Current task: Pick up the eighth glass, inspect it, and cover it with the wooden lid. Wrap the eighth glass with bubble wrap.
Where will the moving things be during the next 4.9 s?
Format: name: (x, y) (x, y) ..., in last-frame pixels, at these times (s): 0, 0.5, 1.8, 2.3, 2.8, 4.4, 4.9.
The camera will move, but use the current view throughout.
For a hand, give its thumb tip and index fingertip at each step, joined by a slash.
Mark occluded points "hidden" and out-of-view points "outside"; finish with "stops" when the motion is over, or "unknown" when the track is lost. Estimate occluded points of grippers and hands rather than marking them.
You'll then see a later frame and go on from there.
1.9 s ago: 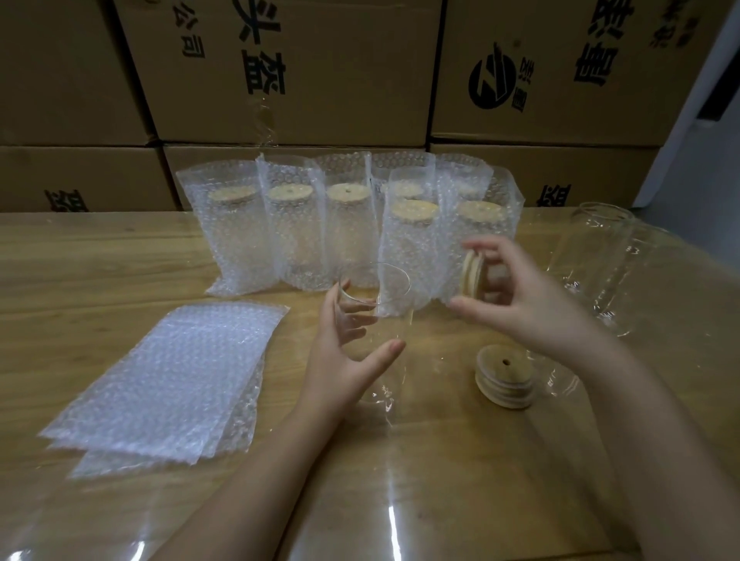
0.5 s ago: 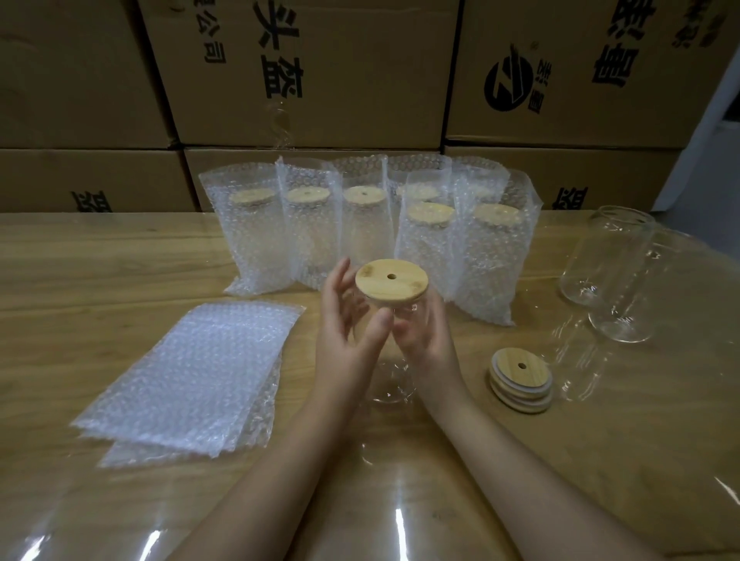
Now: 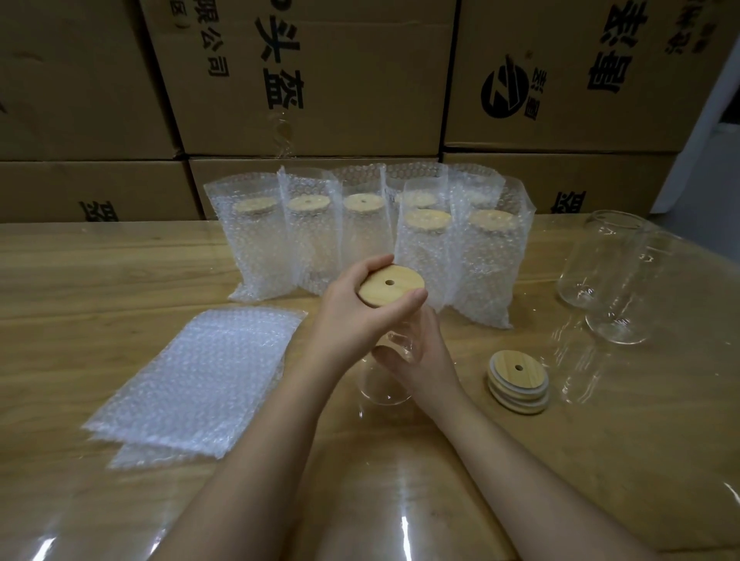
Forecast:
bubble wrap pouch: (202, 379) (202, 379) (285, 235) (310, 295) (344, 308) (336, 215) (344, 238)
left hand: (427, 294)/(401, 252) (317, 311)/(295, 313) (244, 189)/(263, 206) (306, 213)/(288, 215) (324, 207)/(344, 243) (454, 231)/(436, 247) unknown
right hand: (366, 350)/(390, 297) (407, 316)/(393, 299) (342, 249)/(336, 230) (350, 221)/(360, 225) (335, 240)/(310, 235) unknown

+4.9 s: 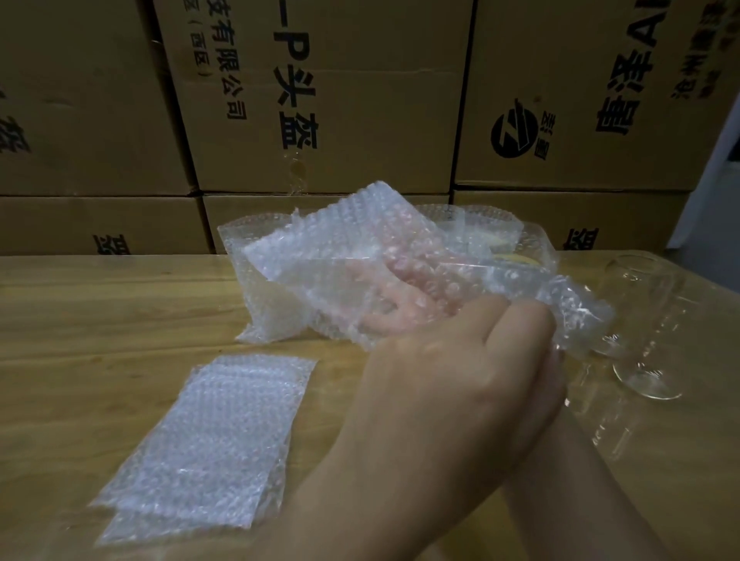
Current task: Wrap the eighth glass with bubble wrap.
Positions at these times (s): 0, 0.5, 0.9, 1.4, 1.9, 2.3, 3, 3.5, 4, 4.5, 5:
clear drinking glass: (406, 409) (406, 409) (408, 402) (416, 377) (430, 213) (389, 277) (382, 374) (383, 374) (377, 375) (394, 376) (398, 379)
round wooden lid with hole: (410, 354) (410, 354) (414, 340) (437, 313) (538, 191) (458, 229) (382, 320) (388, 317) (372, 319) (396, 318) (401, 319)
bubble wrap pouch: (368, 301) (375, 319) (333, 312) (335, 326) (340, 336) (349, 325) (376, 370) (381, 360) (377, 355) (386, 357) (392, 362)

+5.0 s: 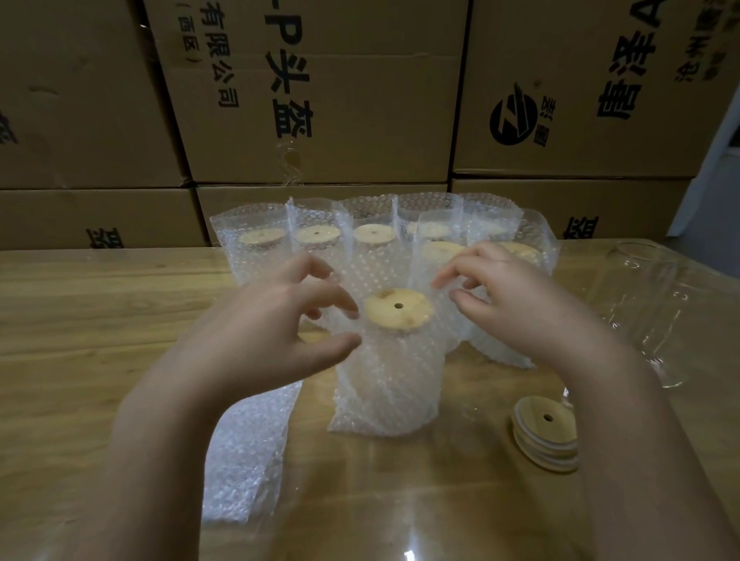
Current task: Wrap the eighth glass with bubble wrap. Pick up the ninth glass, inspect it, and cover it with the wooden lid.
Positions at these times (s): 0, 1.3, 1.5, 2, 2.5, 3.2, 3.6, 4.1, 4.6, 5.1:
clear drinking glass: (394, 370) (396, 369) (396, 370) (395, 366) (367, 353) (382, 307) stops
round wooden lid with hole: (398, 309) (397, 309) (398, 309) (396, 306) (357, 289) (379, 256) stops
bubble wrap pouch: (388, 353) (391, 349) (391, 350) (396, 349) (361, 336) (380, 295) stops
left hand: (373, 333)/(365, 326) (339, 309)/(341, 305) (337, 307)/(338, 299) (412, 391)/(396, 317) (377, 356)/(361, 321) (403, 302)/(347, 264) (407, 303)/(349, 263) (389, 341)/(351, 320) (387, 337)/(365, 320) (398, 391)/(414, 387)
right hand: (450, 286)/(429, 289) (442, 288)/(443, 294) (449, 288)/(451, 291) (448, 271)/(448, 254) (414, 329)/(422, 305) (399, 389)/(387, 386) (398, 388)/(388, 390) (399, 388)/(391, 390) (401, 387)/(391, 390) (396, 396)/(385, 400)

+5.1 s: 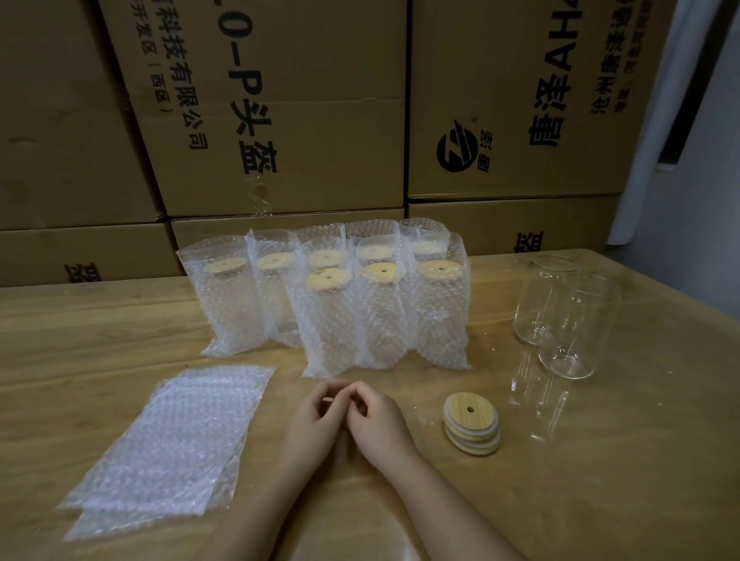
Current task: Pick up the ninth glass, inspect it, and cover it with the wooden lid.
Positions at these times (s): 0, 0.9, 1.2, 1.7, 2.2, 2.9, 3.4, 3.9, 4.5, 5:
clear drinking glass: (577, 327) (555, 324) (487, 307) (336, 371) (331, 369) (345, 388) (332, 375) stops
left hand: (344, 395)/(357, 390) (300, 391)/(315, 391) (310, 384)/(327, 391) (286, 356)/(302, 361) (283, 361)/(289, 357) (306, 373)/(305, 353) (283, 366)/(294, 357) (278, 358)/(284, 343) (260, 360)/(281, 349) (291, 367)/(277, 337)
right hand: (343, 400)/(332, 404) (551, 314)/(546, 312) (520, 284)/(518, 282) (372, 370)/(371, 364) (374, 372)/(379, 350) (389, 361)/(394, 329) (383, 368)/(383, 338) (367, 371)/(366, 383) (373, 378)/(358, 353) (367, 382)/(388, 337)

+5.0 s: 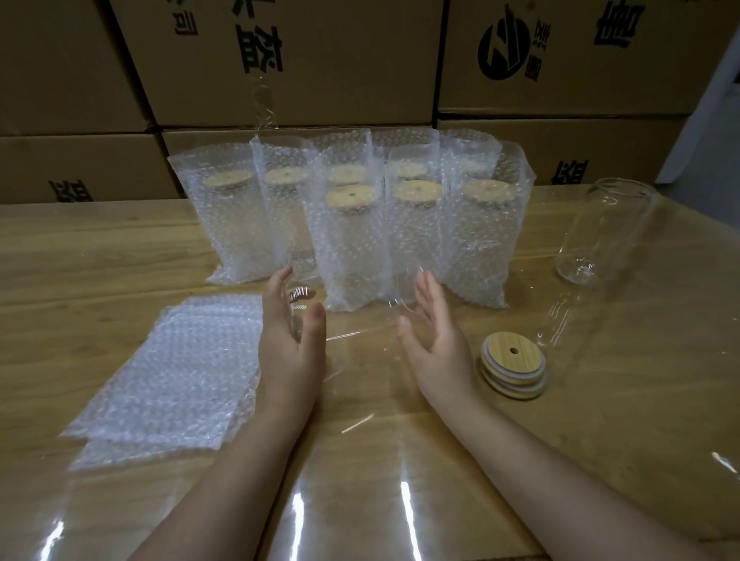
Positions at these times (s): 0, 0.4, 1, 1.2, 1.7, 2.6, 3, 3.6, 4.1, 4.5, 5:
clear drinking glass: (353, 303) (367, 329) (356, 321) (355, 322) (372, 329) (385, 325) (399, 335) (393, 311) (377, 323) (369, 329) (398, 341)
left hand: (314, 295)/(294, 260) (306, 294)/(323, 281) (287, 285)/(318, 275) (279, 281)/(300, 266) (322, 294)/(325, 264) (330, 290)/(346, 280) (411, 377)/(396, 283) (398, 325)/(380, 268) (372, 305)/(349, 255) (352, 293)/(345, 270) (405, 329)/(353, 268)
right hand: (397, 316)/(423, 267) (415, 305)/(415, 271) (381, 344)/(390, 290) (372, 347)/(384, 292) (396, 314)/(405, 284) (420, 305)/(430, 275) (454, 282)/(444, 277) (405, 316)/(433, 268) (378, 338)/(409, 273) (367, 354)/(351, 319) (425, 304)/(413, 265)

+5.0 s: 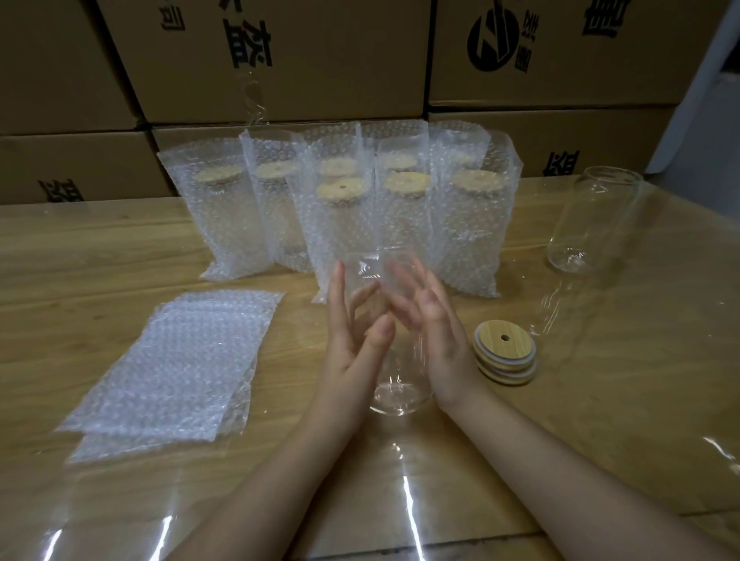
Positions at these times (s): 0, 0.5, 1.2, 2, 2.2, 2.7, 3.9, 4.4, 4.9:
clear drinking glass: (390, 330) (387, 304) (394, 324) (376, 310) (363, 305) (376, 312) (368, 318) (381, 323) (373, 322)
round wooden lid with hole: (504, 340) (504, 340) (504, 340) (504, 340) (504, 340) (494, 334) (360, 251) (367, 248) (367, 251)
left hand: (396, 316)/(344, 258) (403, 318)/(333, 245) (380, 344)/(402, 282) (396, 328)/(332, 258) (396, 326)/(319, 260) (403, 334)/(340, 259) (385, 316)/(352, 274) (419, 253)/(361, 204) (358, 221)/(365, 239)
right hand: (415, 292)/(404, 254) (413, 282)/(363, 317) (451, 276)/(412, 279) (427, 287)/(421, 248) (416, 303)/(413, 278) (481, 359)/(468, 312) (359, 281)/(382, 244) (342, 328)/(375, 265) (341, 333)/(382, 271)

